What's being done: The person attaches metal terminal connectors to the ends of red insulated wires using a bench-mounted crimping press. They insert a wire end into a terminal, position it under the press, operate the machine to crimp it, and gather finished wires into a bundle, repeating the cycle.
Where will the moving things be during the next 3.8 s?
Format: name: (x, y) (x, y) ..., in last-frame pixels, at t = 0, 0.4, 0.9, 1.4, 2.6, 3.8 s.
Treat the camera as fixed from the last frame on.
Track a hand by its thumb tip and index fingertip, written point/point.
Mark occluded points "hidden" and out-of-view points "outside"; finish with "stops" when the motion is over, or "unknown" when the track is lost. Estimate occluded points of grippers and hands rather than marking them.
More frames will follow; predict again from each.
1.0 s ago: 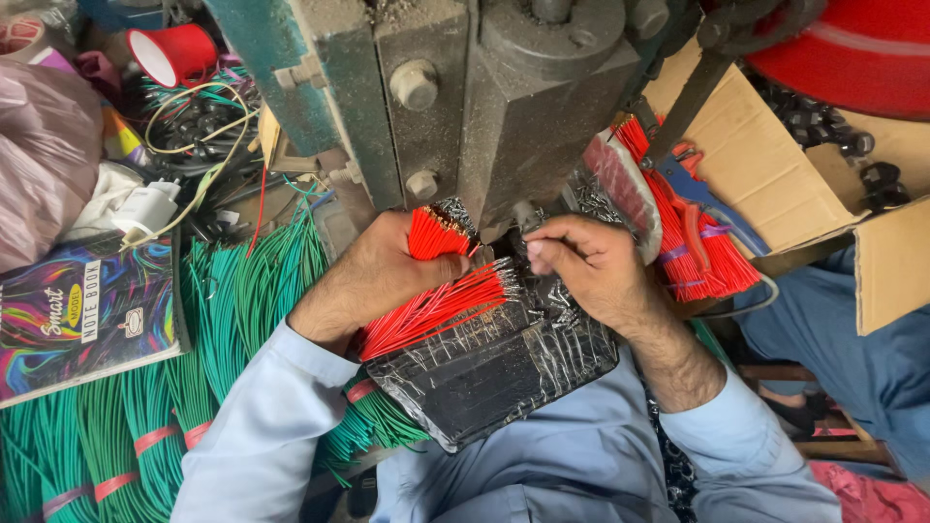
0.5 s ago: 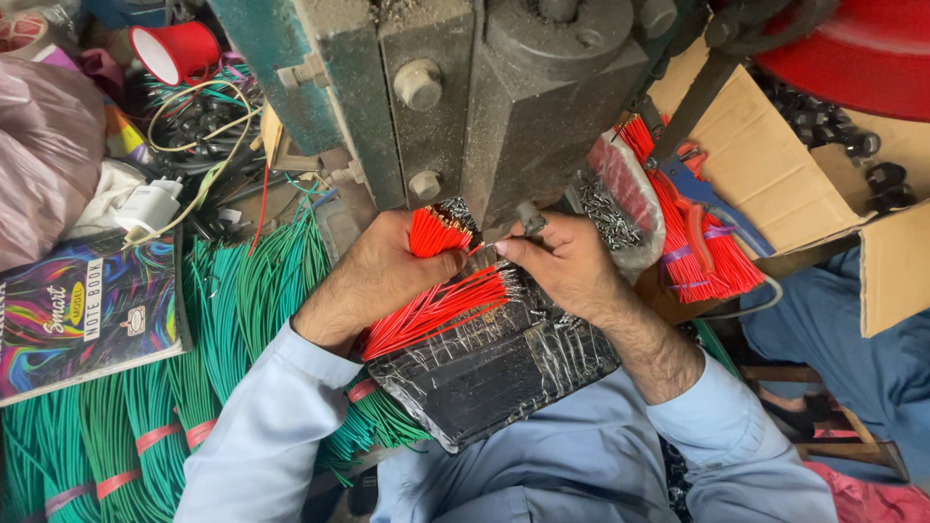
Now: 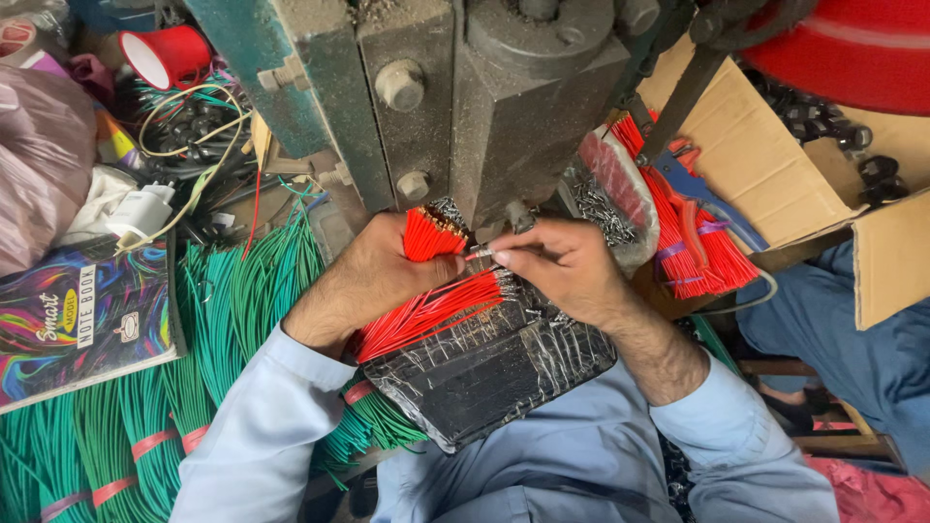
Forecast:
right hand: (508, 260)/(500, 249) (572, 288)/(565, 270) (571, 263)/(564, 257) (499, 243)/(504, 247) (547, 283)/(547, 273) (512, 266)/(502, 259)

